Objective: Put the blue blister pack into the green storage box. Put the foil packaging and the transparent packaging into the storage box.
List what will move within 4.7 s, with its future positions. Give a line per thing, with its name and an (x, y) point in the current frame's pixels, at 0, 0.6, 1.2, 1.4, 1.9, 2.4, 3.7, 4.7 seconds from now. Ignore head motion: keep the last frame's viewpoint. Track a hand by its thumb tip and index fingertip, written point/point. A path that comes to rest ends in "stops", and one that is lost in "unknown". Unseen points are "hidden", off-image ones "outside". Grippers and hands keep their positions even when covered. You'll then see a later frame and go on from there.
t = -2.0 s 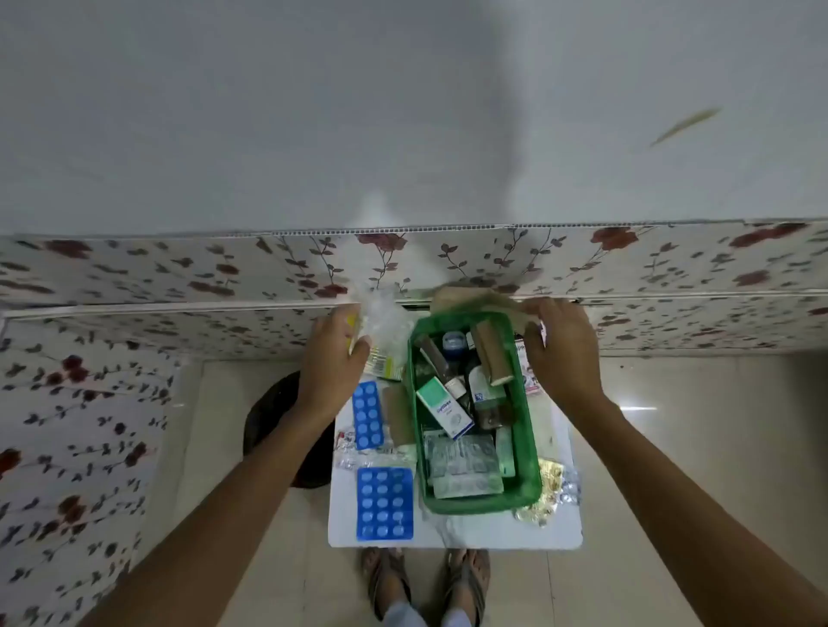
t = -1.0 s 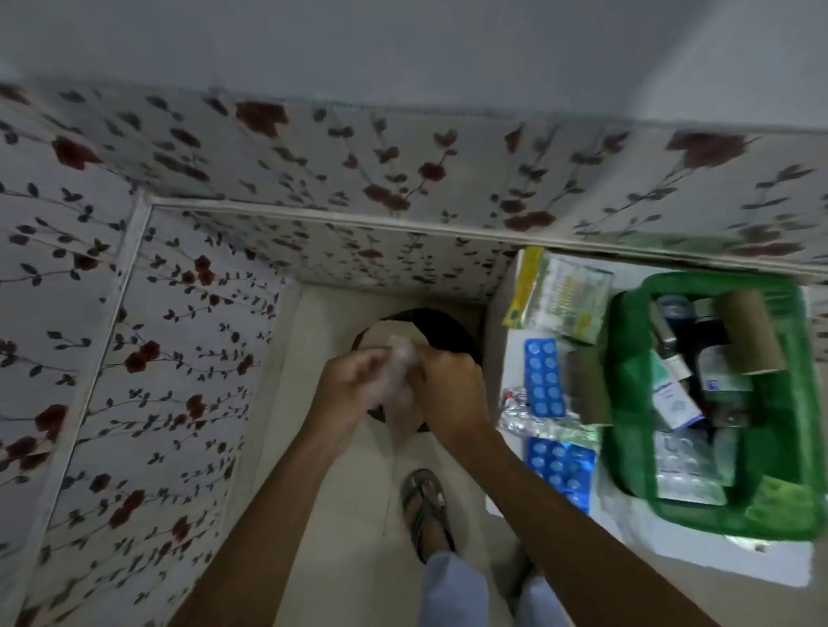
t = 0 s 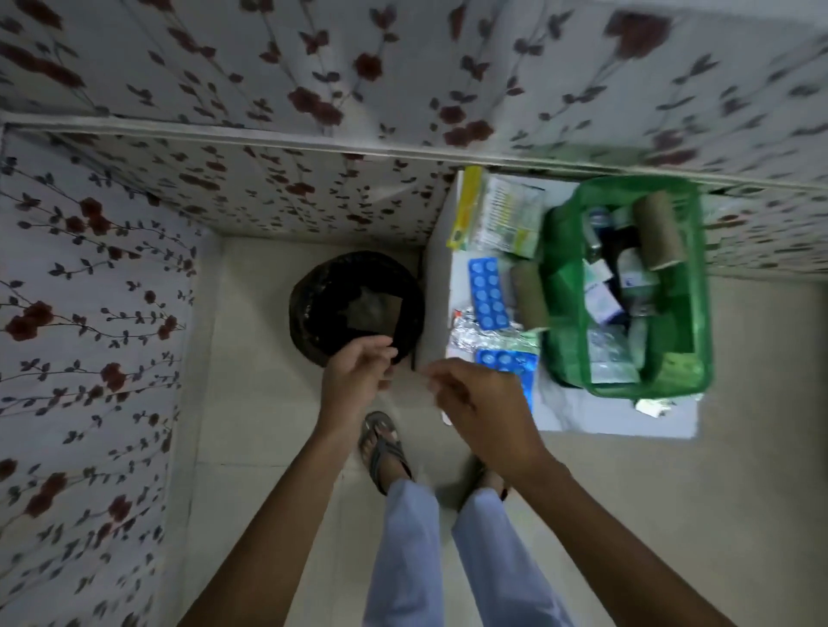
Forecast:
large blue blister pack: (508, 368) (521, 387) (433, 367) (422, 355) (519, 316) (661, 312) (759, 326) (759, 326)
narrow blue blister pack: (488, 293) (488, 293) (479, 280) (476, 275) (669, 290) (655, 348) hidden hidden
silver-green foil pill strip: (492, 337) (492, 337) (492, 337) (492, 337) (492, 337) (492, 337) (475, 326) (621, 364)
gold foil blister pack: (660, 401) (660, 401) (660, 401) (660, 401) (660, 401) (660, 401) (789, 330) hidden
transparent silver blister pack: (720, 384) (720, 384) (720, 384) (720, 384) (720, 384) (720, 384) (720, 384) (690, 374)
left hand: (386, 356)/(393, 344) (527, 406)/(473, 389) (428, 377)/(419, 379) (416, 364)/(408, 364) (486, 326)/(488, 312) (598, 295)/(600, 269) (497, 317)/(433, 305) (624, 349)/(613, 319)
right hand: (438, 385)/(422, 373) (595, 314)/(576, 310) (490, 294)/(491, 277) (489, 305)/(494, 263) (676, 298)/(670, 267) (744, 312)/(717, 293) (808, 318)/(807, 300) (670, 388)/(696, 357)

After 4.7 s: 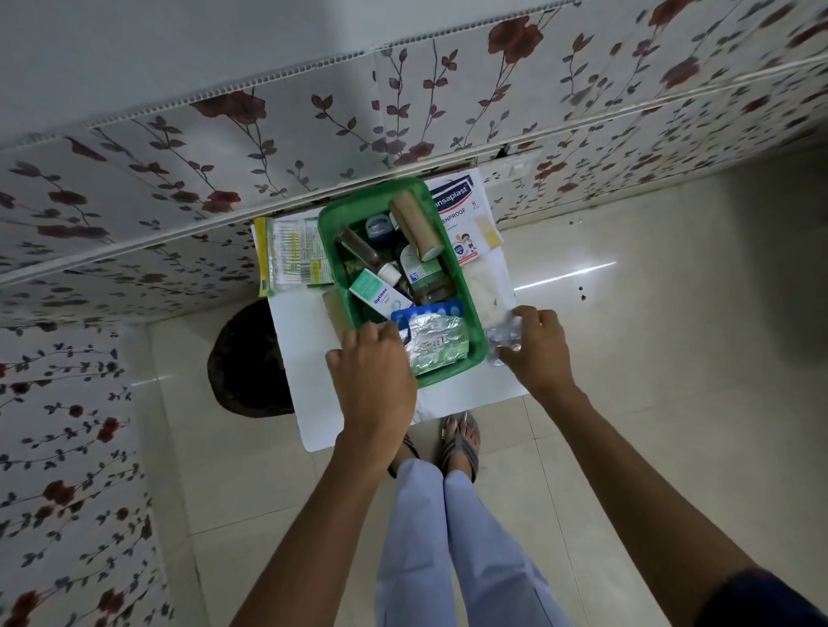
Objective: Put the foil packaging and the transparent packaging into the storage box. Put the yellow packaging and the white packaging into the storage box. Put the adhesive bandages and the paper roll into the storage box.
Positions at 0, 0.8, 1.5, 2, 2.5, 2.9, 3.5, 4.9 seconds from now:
transparent silver blister pack: (505, 336) (470, 294) (401, 342) stops
white gauze roll packet: (483, 287) (487, 291) (489, 293) (368, 233) (364, 231) (357, 222) (374, 216) (374, 216)
yellow-edged cotton swab packet: (292, 253) (292, 253) (292, 253) (296, 250) (299, 253) (264, 230) (360, 259) (373, 262)
Hansaplast adhesive bandage pack: (464, 217) (464, 217) (464, 217) (464, 217) (464, 217) (464, 217) (464, 217) (485, 190)
brown paper bandage roll: (336, 312) (336, 312) (336, 312) (336, 312) (336, 312) (336, 312) (336, 312) (294, 285)
left hand: (397, 346)/(388, 320) (349, 302)/(353, 275) (319, 291)/(321, 260) (291, 248)/(260, 272) (274, 252)/(272, 269) (222, 240)/(239, 250) (317, 275)/(315, 245) (315, 280)/(273, 255)
right hand: (499, 352)/(517, 315) (481, 291)/(472, 264) (487, 303)/(505, 301) (377, 237)/(396, 193) (359, 238)/(354, 214) (336, 229)/(346, 206) (387, 263)/(404, 216) (526, 204)/(530, 192)

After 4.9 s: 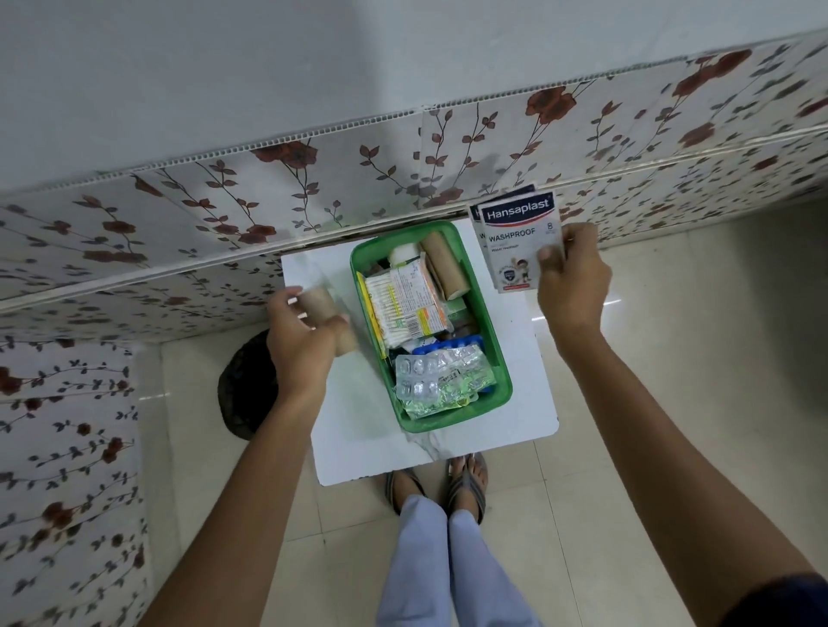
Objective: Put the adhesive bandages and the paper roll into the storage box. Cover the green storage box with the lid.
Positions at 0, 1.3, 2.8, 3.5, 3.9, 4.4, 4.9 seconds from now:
Hansaplast adhesive bandage pack: (520, 240) (424, 425) (424, 425) (424, 425) hidden hidden hidden
brown paper bandage roll: (327, 321) (423, 367) (355, 398) (355, 398) hidden hidden hidden
green lid with yellow label: hidden hidden hidden (476, 296) (418, 337) (409, 330) (411, 330)
green plastic storage box: (431, 324) (431, 324) (428, 324) (390, 333) (406, 338) stops
left hand: (343, 315)/(304, 289) (429, 347)/(406, 323) (387, 381)/(381, 325) (351, 394)/(336, 339) (346, 330)/(358, 325) (365, 322)/(351, 291) (365, 336)/(361, 307)
right hand: (553, 252)/(557, 241) (427, 387)/(433, 346) (507, 324)/(507, 327) (505, 293)/(518, 292) (405, 352)/(415, 316) (405, 312)/(431, 251) (425, 249)/(424, 240)

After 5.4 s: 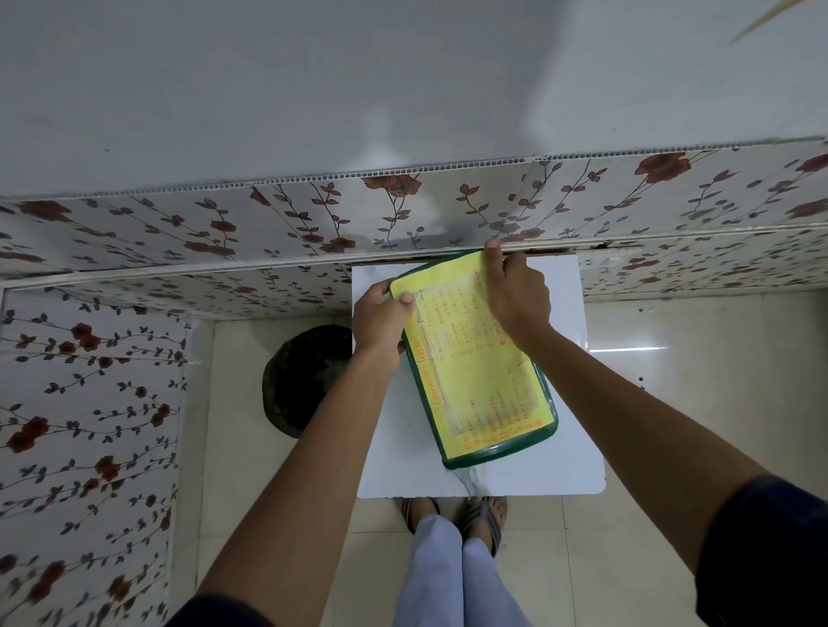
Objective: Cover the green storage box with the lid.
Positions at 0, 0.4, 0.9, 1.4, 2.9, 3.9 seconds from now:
green lid with yellow label: (472, 358) (472, 358) (468, 374) (469, 374) (459, 372) (472, 372)
green plastic storage box: (472, 362) (472, 362) (468, 378) (469, 378) (459, 378) (472, 377)
left hand: (405, 299)/(412, 285) (408, 302)/(406, 283) (394, 276)/(404, 295) (381, 282)/(395, 299) (384, 407)/(414, 419) (393, 390)/(424, 414)
right hand: (493, 241)/(494, 267) (492, 238)/(487, 278) (502, 259)/(501, 281) (494, 250)/(487, 274) (549, 391)/(522, 419) (541, 389)/(530, 413)

